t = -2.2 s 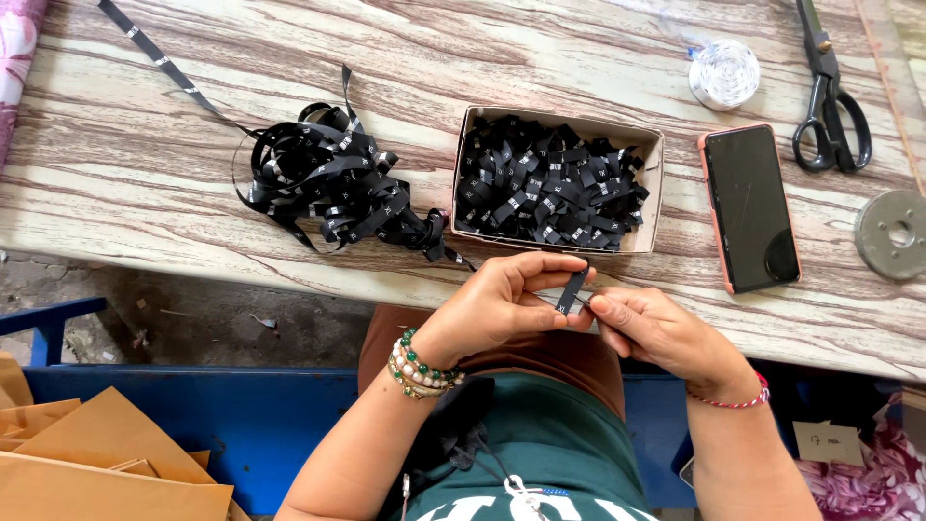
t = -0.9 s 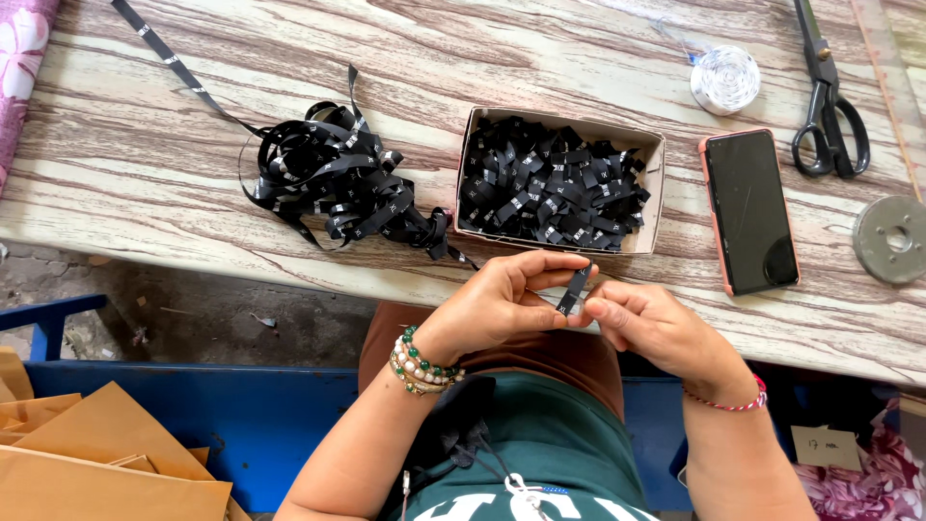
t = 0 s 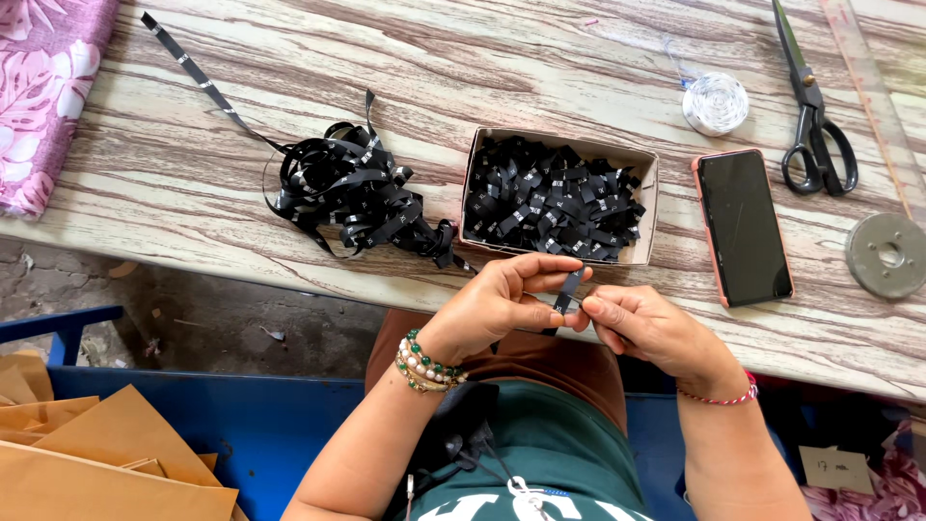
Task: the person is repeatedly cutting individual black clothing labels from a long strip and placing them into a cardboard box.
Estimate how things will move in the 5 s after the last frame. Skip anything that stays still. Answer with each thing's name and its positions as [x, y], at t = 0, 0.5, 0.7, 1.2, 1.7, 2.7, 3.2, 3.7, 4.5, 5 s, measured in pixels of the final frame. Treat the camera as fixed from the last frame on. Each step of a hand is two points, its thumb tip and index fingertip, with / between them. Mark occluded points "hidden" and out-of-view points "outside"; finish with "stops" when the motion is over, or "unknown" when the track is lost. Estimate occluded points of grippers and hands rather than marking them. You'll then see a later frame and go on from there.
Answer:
long tangled black label strip: [350, 188] [351, 187] [352, 186] [350, 187] [350, 187] [306, 177] [231, 179] [297, 228] [327, 177] [349, 196]
small red thread snips: [586, 302] [581, 310] [578, 310] [608, 281] [608, 267] hidden hidden hidden [547, 270] [535, 253]
left hand: [564, 324]/[583, 262] [569, 330]/[590, 267] [569, 328]/[590, 268] [575, 319]/[599, 259] [553, 270]/[600, 186] [266, 178]/[267, 154] [128, 154]/[143, 136] [293, 222]/[290, 195] [243, 85]/[202, 74] [398, 247]/[390, 186]
right hand: [587, 287]/[607, 339] [576, 302]/[595, 340] [574, 306]/[589, 340] [586, 289]/[589, 296] [581, 273]/[584, 249] [792, 288]/[775, 306] unknown

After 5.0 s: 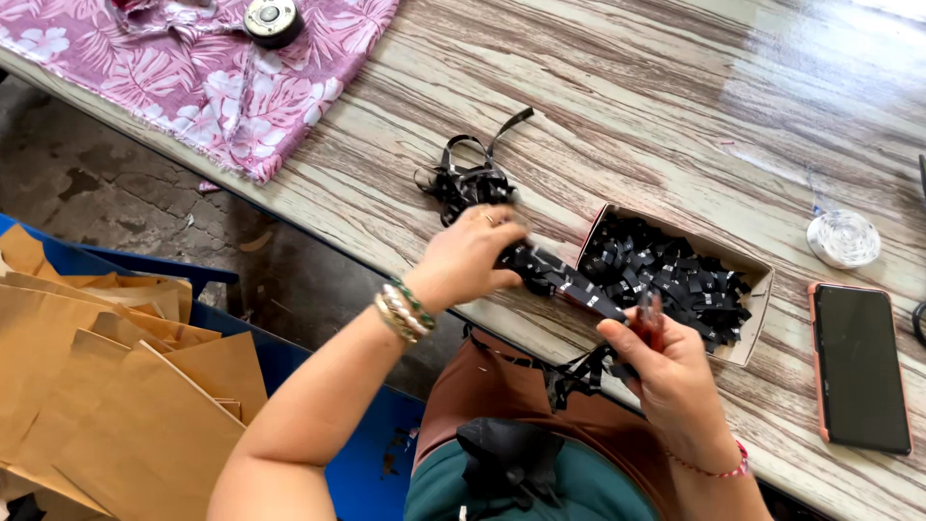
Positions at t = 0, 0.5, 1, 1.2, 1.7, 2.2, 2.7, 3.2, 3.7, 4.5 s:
long tangled black label strip: [499, 232] [450, 76] [484, 134] [483, 125] [453, 94] [464, 97] stops
small red thread snips: [648, 321] [738, 352] [655, 338] [667, 354] [688, 284] [701, 308] [694, 311] [702, 332] stops
left hand: [523, 283]/[530, 234] [400, 38]/[411, 7] [499, 175]/[475, 136] [447, 131]/[462, 118] [602, 290]/[615, 243] [636, 340]/[643, 293] [645, 325]/[644, 280] [637, 335]/[648, 308] [646, 339]/[662, 333] [644, 346]/[663, 336]
right hand: [606, 328]/[618, 333] [679, 356]/[694, 359] [608, 349]/[629, 358] [620, 364]/[639, 378] [657, 283]/[637, 290] [651, 312]/[647, 297] [654, 314]/[645, 297] [650, 334]/[652, 316] [654, 344]/[658, 341] [657, 344]/[659, 346]

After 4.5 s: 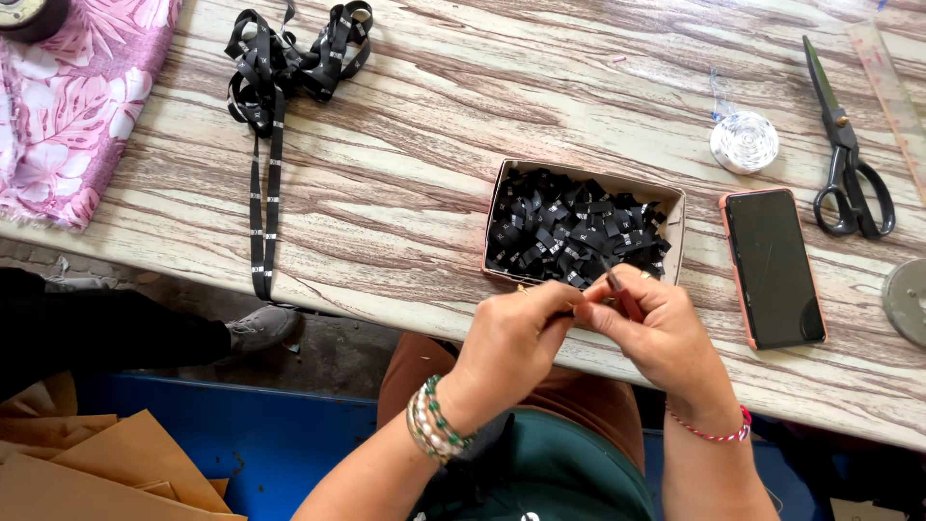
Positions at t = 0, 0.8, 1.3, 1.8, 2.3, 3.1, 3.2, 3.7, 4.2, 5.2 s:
small red thread snips: [622, 295] [602, 306] [599, 339] [589, 327] [577, 333] [615, 311] [629, 313] [634, 283] [637, 306] [591, 331]
left hand: [568, 318]/[584, 305] [566, 295]/[571, 271] [546, 296]/[556, 258] [558, 338]/[574, 283] [559, 347]/[585, 293] [555, 292]/[592, 235] [552, 288]/[589, 220] [580, 326]/[596, 265] [578, 349]/[598, 296] [567, 358]/[593, 298]
right hand: [582, 311]/[584, 311] [548, 329]/[567, 317] [572, 352]/[571, 339] [594, 310]/[593, 363] [573, 313]/[605, 368] [627, 305]/[612, 340] [638, 302]/[616, 327] [601, 292]/[602, 288] [641, 295]/[613, 319] [588, 311]/[614, 374]

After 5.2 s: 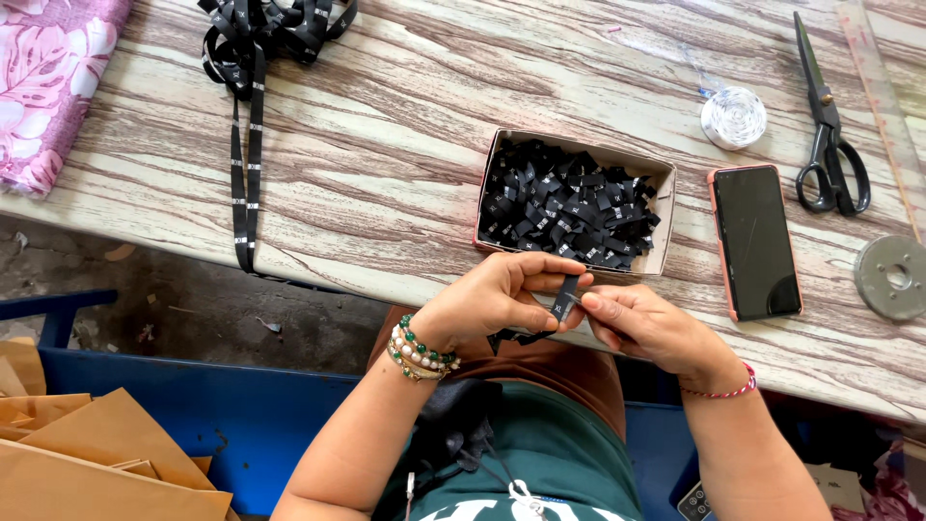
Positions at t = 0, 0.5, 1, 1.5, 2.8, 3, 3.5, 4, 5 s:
long tangled black label strip: [263, 32] [264, 37] [262, 39] [267, 29] [273, 30] [267, 33] [262, 43] [252, 56] [254, 59]
small red thread snips: [583, 301] [581, 305] [578, 302] [588, 290] [613, 299] [590, 302] [580, 299] stops
left hand: [559, 328]/[585, 269] [557, 328]/[585, 269] [557, 331]/[585, 271] [563, 314]/[590, 249] [560, 315]/[585, 263] [561, 319]/[585, 265] [556, 323]/[584, 268] stops
right hand: [580, 281]/[605, 343] [582, 292]/[603, 342] [575, 286]/[600, 336] [594, 282]/[596, 324] [619, 276]/[603, 308] [589, 283]/[604, 336] [583, 285]/[602, 337] [574, 285]/[602, 341] [576, 287]/[606, 343]

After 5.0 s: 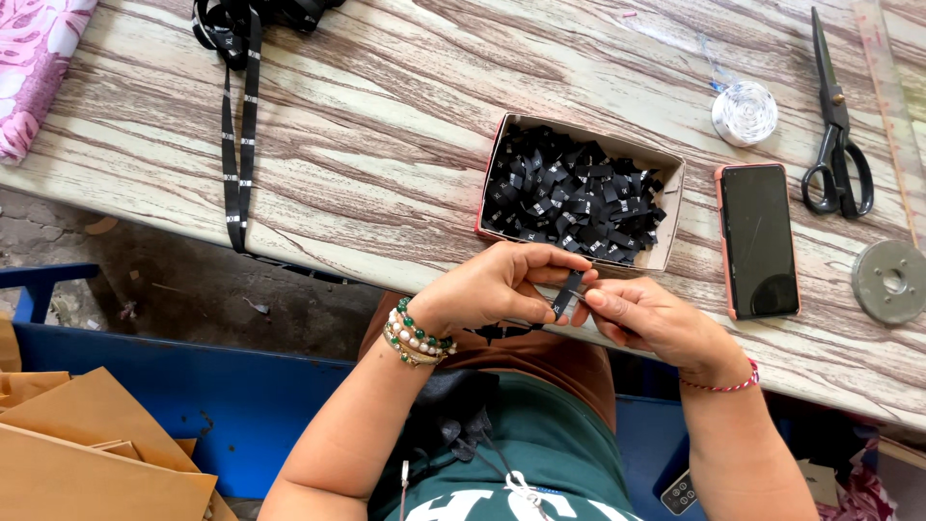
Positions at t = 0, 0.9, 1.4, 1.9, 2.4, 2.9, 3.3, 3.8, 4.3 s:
long tangled black label strip: [255, 20] [259, 15] outside outside outside outside outside [287, 1] [283, 6]
small red thread snips: [583, 297] [576, 302] [614, 282] [620, 265] [668, 259] [646, 271] [650, 276] [635, 292] [639, 293]
left hand: [553, 320]/[591, 265] [557, 322]/[595, 267] [564, 279]/[603, 222] [580, 298]/[622, 221] [569, 299]/[587, 259] [571, 300]/[589, 255] [564, 312]/[590, 272] [569, 297]/[583, 265] [584, 325]/[597, 296]
right hand: [585, 280]/[612, 338] [576, 293]/[582, 333] [625, 275]/[608, 303] [590, 280]/[590, 273] [626, 263]/[629, 254] [599, 279]/[605, 267] [600, 292]/[610, 273] [579, 306]/[591, 280] [587, 295]/[599, 278]

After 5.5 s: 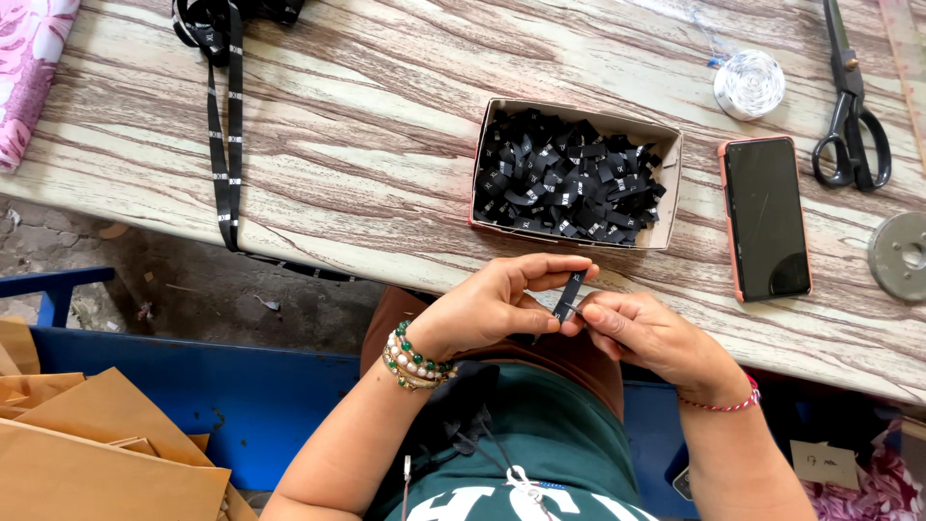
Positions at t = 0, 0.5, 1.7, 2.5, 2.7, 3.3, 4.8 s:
long tangled black label strip: [231, 17] [237, 12] [239, 9] outside outside outside [229, 11]
small red thread snips: [582, 311] [579, 323] [578, 312] [614, 286] [620, 275] [621, 255] [580, 300]
left hand: [560, 328]/[588, 262] [562, 329]/[593, 260] [559, 329]/[588, 263] [552, 251]/[602, 176] [565, 292]/[612, 204] [572, 310]/[598, 277] [552, 323]/[584, 261]
right hand: [583, 292]/[597, 341] [574, 310]/[601, 355] [578, 302]/[589, 343] [619, 284]/[600, 286] [584, 290]/[584, 270] [592, 261]/[586, 265] [580, 284]/[607, 338]

